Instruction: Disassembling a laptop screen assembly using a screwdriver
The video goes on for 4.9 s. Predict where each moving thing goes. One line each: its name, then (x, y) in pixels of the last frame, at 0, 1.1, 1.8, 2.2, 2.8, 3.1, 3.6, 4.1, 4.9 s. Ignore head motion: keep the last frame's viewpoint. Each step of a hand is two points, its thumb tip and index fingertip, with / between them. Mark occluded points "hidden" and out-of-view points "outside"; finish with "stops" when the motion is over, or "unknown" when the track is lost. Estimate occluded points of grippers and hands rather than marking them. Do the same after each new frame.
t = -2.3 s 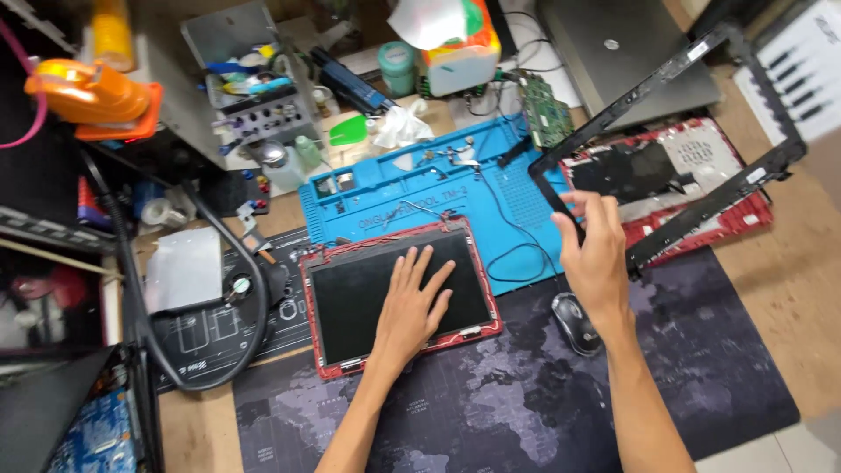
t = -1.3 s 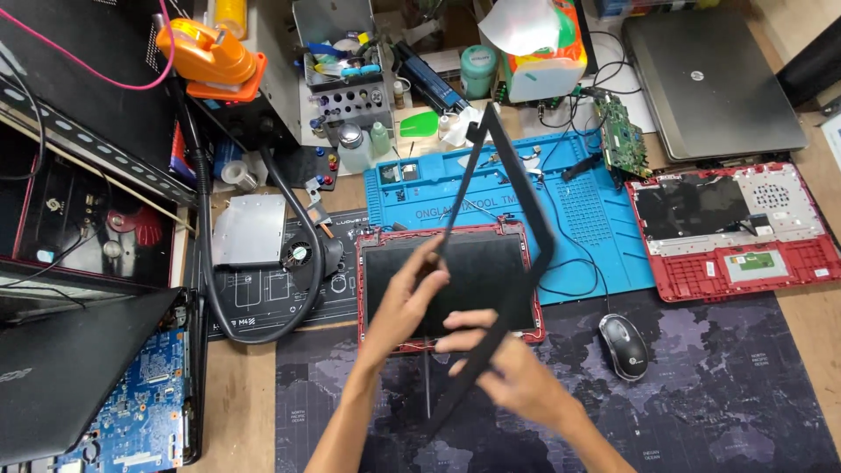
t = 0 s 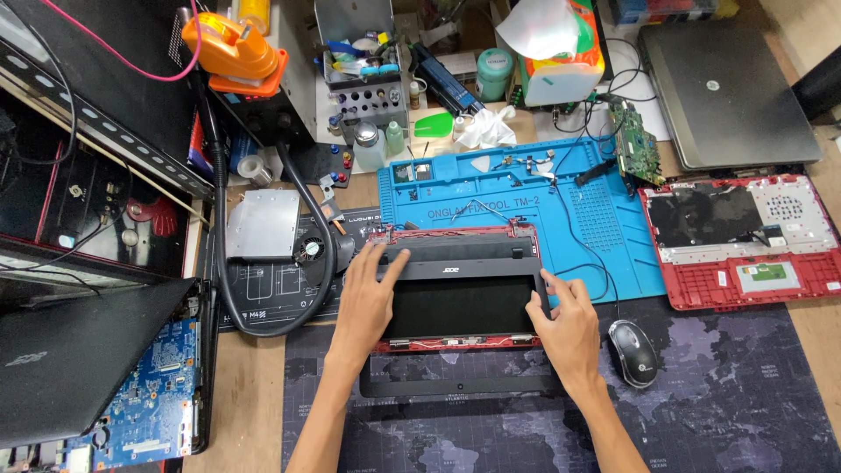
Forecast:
black plastic screen bezel: (457, 327) (460, 328) (461, 328) (460, 317) (460, 290) stops
left hand: (387, 286)/(405, 253) (378, 288)/(383, 263) (378, 288)/(383, 263) (379, 276)/(387, 255) (379, 255)/(387, 241) (378, 250)/(386, 235) (376, 251)/(387, 236) (378, 249)/(390, 233) (388, 252)/(391, 234)
right hand: (535, 298)/(543, 273) (540, 296)/(545, 273) (539, 297)/(545, 274) (539, 287)/(544, 263) (536, 259)/(540, 238) (535, 259)/(539, 238) (534, 261)/(536, 239) (534, 257)/(534, 237) (524, 260)/(532, 239)

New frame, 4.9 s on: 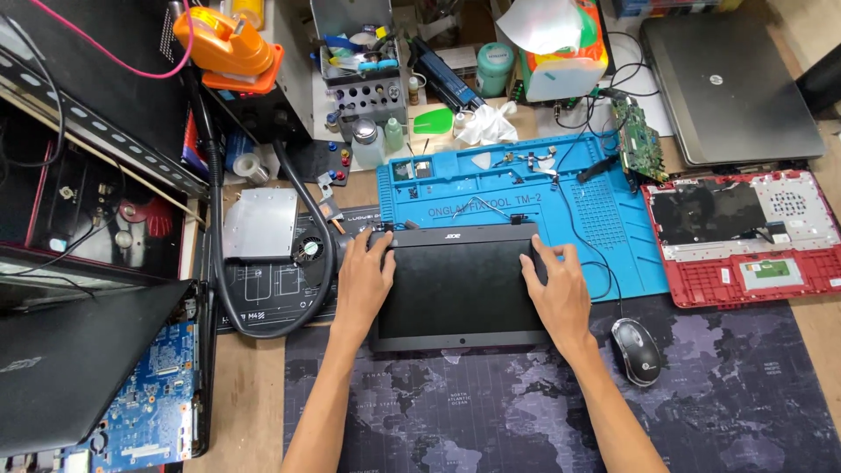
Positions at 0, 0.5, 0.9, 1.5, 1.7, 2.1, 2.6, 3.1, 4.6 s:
black plastic screen bezel: (459, 288) (457, 288) (457, 295) (449, 255) (448, 245) (449, 256) (450, 255) (445, 254) (443, 258)
laptop screen in red lid: (459, 288) (457, 288) (457, 296) (449, 258) (448, 245) (449, 251) (450, 251) (445, 250) (443, 254)
left hand: (388, 253)/(391, 236) (396, 232)/(375, 213) (387, 236)/(383, 227) (365, 213)/(356, 201) (364, 223)/(356, 214) (362, 241)/(354, 232) (360, 242)/(354, 235) (360, 244)/(353, 239) (526, 256)/(516, 244)
right hand: (525, 261)/(534, 240) (524, 262)/(541, 239) (534, 264)/(544, 245) (555, 236)/(560, 216) (551, 237)/(557, 223) (530, 255)/(542, 224) (535, 248)/(547, 235) (536, 247)/(548, 236) (540, 257)/(543, 242)

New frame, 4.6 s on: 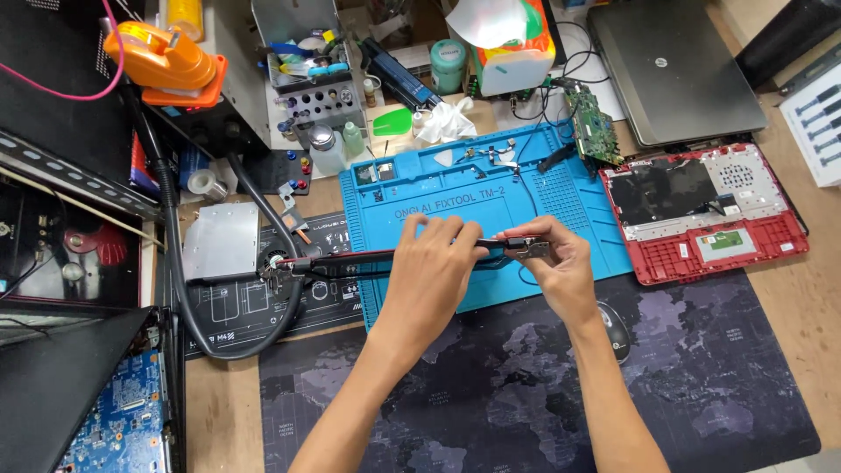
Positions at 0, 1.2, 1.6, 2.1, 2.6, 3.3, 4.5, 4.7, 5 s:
left hand: (488, 250)/(477, 239) (486, 249)/(472, 256) (469, 243)/(469, 259) (427, 263)/(418, 242) (422, 264)/(421, 257) (331, 280)/(306, 251) (344, 267)/(334, 258) (338, 270)/(333, 264) (348, 277)/(336, 265)
right hand: (503, 249)/(504, 235) (513, 250)/(523, 245) (509, 252)/(517, 245) (505, 251)/(508, 238) (504, 250)/(511, 243) (512, 242)/(520, 240) (494, 256)/(518, 217) (460, 295)/(491, 273) (409, 275)/(414, 252)

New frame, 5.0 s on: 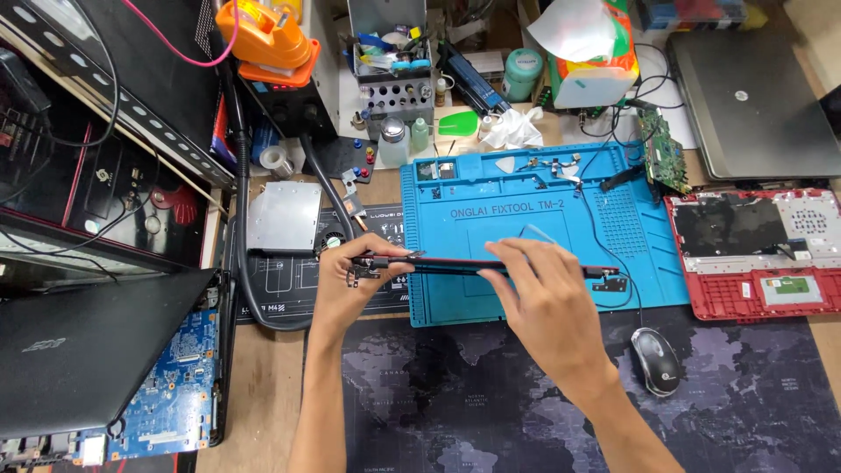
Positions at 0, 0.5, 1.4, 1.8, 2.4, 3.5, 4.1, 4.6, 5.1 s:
black plastic screen bezel: (481, 267) (482, 260) (485, 257) (478, 254) (476, 249) (480, 237) (472, 304) (474, 279) (482, 245)
laptop screen in red lid: (481, 264) (482, 256) (485, 253) (478, 253) (476, 250) (480, 241) (472, 304) (474, 281) (481, 247)
left hand: (418, 267)/(409, 253) (382, 256)/(391, 240) (367, 243)/(384, 237) (371, 240)/(381, 236) (371, 233)/(379, 236) (392, 258)/(395, 245) (391, 314)/(395, 303) (334, 292)/(381, 296) (417, 276)/(424, 263)
right hand: (481, 273)/(490, 251) (486, 255)/(478, 255) (542, 284)/(549, 288) (600, 252)/(585, 241) (600, 246)/(584, 240) (577, 245)/(571, 231) (569, 297)/(566, 283) (617, 291)/(577, 279) (597, 247)/(604, 238)

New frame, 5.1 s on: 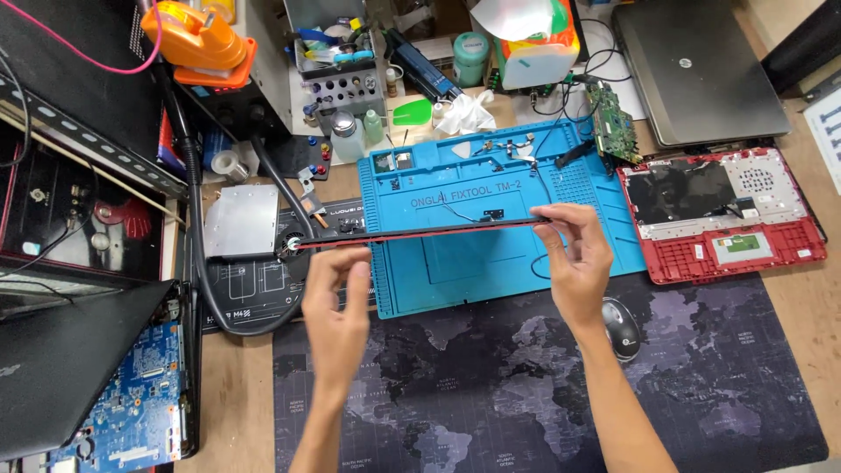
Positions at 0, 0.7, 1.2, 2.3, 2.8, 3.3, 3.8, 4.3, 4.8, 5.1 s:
left hand: (361, 266)/(368, 253) (505, 221)/(503, 214) (506, 219)/(501, 216) (422, 240)/(428, 230) (408, 234)/(406, 227) (365, 242)/(364, 236) (310, 256)/(315, 256) (328, 247)/(330, 241) (338, 243)/(341, 237) (338, 249)/(344, 240)
right hand: (539, 222)/(544, 213) (544, 215)/(545, 209) (546, 213)/(545, 213) (527, 223)/(511, 220) (525, 223)/(511, 220) stops

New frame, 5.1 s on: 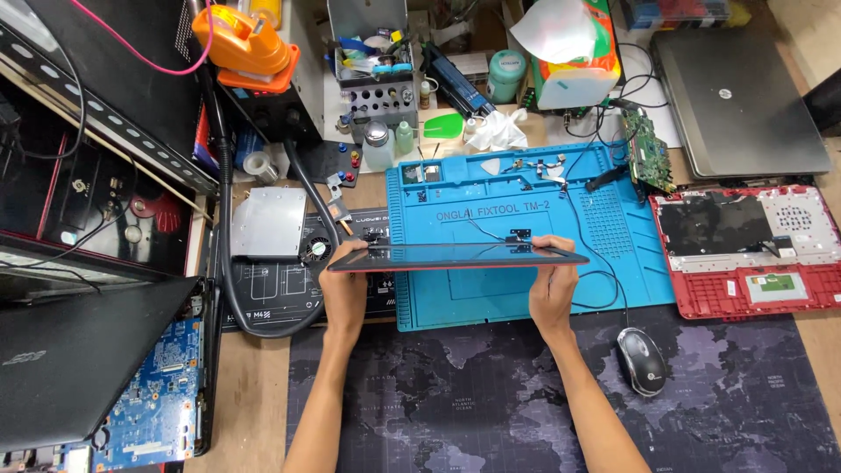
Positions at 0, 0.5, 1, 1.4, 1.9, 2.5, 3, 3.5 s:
black plastic screen bezel: (456, 255) (455, 257) (466, 287) (458, 313) (458, 340) (551, 284) (748, 276) (765, 259)
laptop screen in red lid: (456, 256) (455, 258) (466, 287) (458, 315) (458, 341) (551, 285) (748, 276) (765, 259)
left hand: (361, 258)/(369, 250) (322, 268)/(357, 247) (370, 281)/(361, 267) (361, 297)/(359, 269) (377, 281)/(371, 277) (439, 283)/(440, 272) (535, 287)/(540, 280) (537, 290)/(541, 283)
right hand: (551, 252)/(535, 246) (556, 251)/(538, 248) (606, 267)/(554, 250) (561, 263)/(544, 250) (563, 266)/(562, 277) (598, 338)/(619, 312) (809, 320)/(833, 320) (811, 294)/(833, 298)

